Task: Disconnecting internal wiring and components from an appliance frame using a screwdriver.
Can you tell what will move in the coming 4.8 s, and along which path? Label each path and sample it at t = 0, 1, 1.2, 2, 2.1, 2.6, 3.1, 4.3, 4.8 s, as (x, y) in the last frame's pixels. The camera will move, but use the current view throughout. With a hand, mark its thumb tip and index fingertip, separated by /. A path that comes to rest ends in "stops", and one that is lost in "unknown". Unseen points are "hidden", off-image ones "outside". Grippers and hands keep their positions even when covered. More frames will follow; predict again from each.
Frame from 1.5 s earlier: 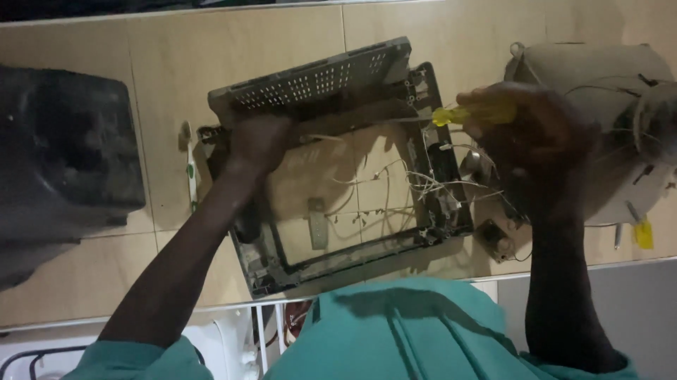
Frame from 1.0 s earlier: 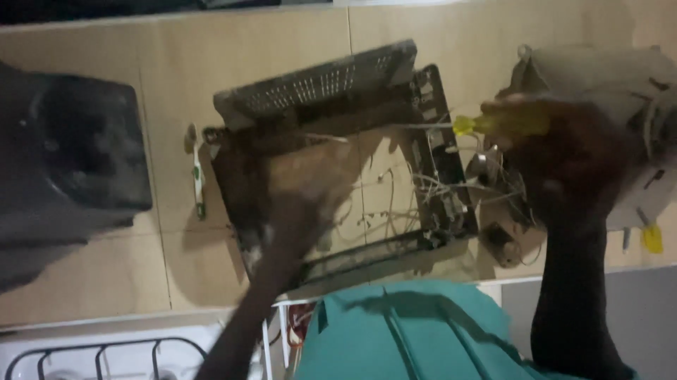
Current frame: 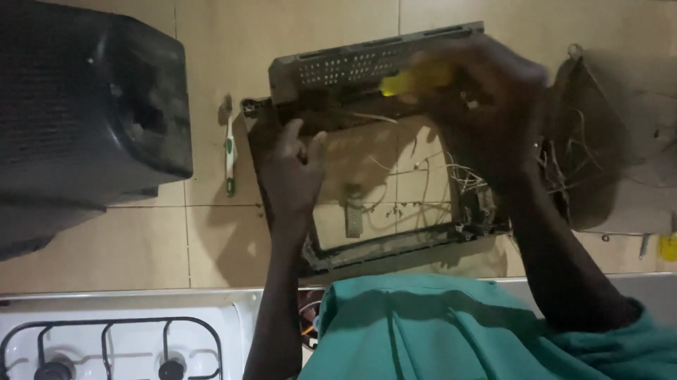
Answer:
yellow-handled screwdriver: (400, 83) (337, 72) (334, 71) (314, 58) (315, 57) (315, 56) (315, 58) hidden hidden
left hand: (319, 137)/(301, 125) (324, 182)/(316, 151) (317, 181)/(316, 147) (296, 152)/(297, 122) (299, 154)/(302, 122) (307, 151)/(298, 111) (319, 139)/(307, 106) (302, 123)/(301, 124) (295, 118)/(297, 132)
right hand: (406, 76)/(423, 60) (336, 75)/(348, 52) (331, 70)/(341, 52) (306, 50)/(316, 34) (306, 51)/(318, 33) (306, 52)/(318, 33) (310, 53)/(313, 37) (328, 106)/(310, 99) (319, 112)/(324, 108)

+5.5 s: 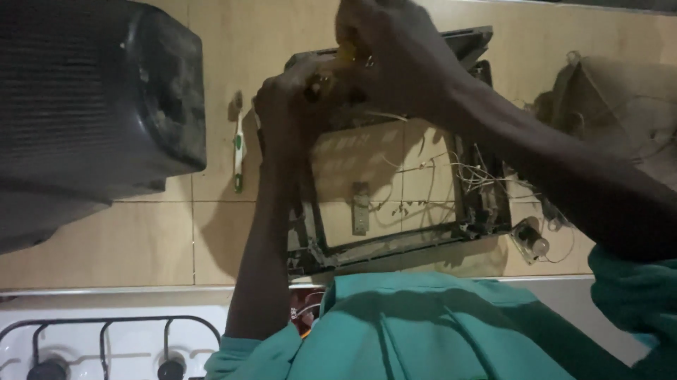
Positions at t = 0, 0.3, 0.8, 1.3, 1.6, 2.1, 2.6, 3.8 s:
yellow-handled screwdriver: (345, 55) (335, 70) (327, 82) (334, 73) (337, 81) (333, 76) (340, 66) (390, 61)
left hand: (342, 73)/(336, 60) (336, 83)/(338, 63) (345, 84)/(332, 71) (330, 75)/(326, 78) (323, 86)/(310, 87) (334, 86)/(319, 77) (341, 86)/(326, 64) (317, 117)/(321, 128)
right hand: (332, 62)/(349, 48) (328, 77)/(333, 70) (330, 65)/(323, 78) (326, 58)/(320, 64) (326, 91)/(293, 57) (338, 77)/(313, 40) (341, 60)/(324, 41) (399, 61)/(401, 40)

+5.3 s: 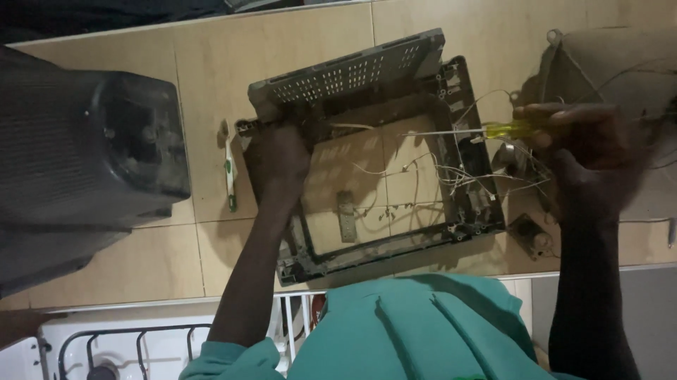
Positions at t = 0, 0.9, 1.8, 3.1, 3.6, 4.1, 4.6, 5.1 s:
yellow-handled screwdriver: (497, 130) (545, 155) (411, 128) outside (665, 245) hidden hidden hidden
pale ribbon cable with connectors: (351, 127) (351, 127) (329, 123) (546, 196) (544, 206) (480, 209) (558, 180) (676, 270)
left hand: (292, 145)/(298, 161) (345, 185)/(342, 182) (290, 149)/(295, 151) (364, 210)/(362, 194) (376, 221)/(377, 205) (367, 217)/(365, 201) (336, 222)/(335, 204) (353, 224)/(356, 210)
right hand: (540, 139)/(555, 123) (577, 116)/(573, 109) (333, 123)/(339, 121) (610, 213)/(595, 207) (616, 236)/(607, 230) (549, 230)/(543, 229) (640, 221)/(628, 205) outside

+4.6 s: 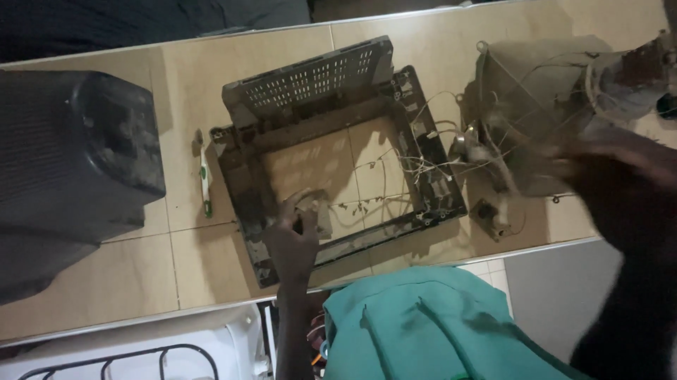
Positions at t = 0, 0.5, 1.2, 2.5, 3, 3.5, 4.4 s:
pale ribbon cable with connectors: (502, 153) (614, 229) outside hidden hidden (614, 174) (581, 203)
left hand: (311, 207)/(310, 191) (327, 210)/(330, 197) (366, 211)/(364, 199) (337, 223)/(324, 210) (298, 197)/(290, 185) (331, 217)/(304, 207) (366, 223)/(355, 206)
right hand: (568, 173)/(557, 162) (655, 234)/(657, 235) outside unknown

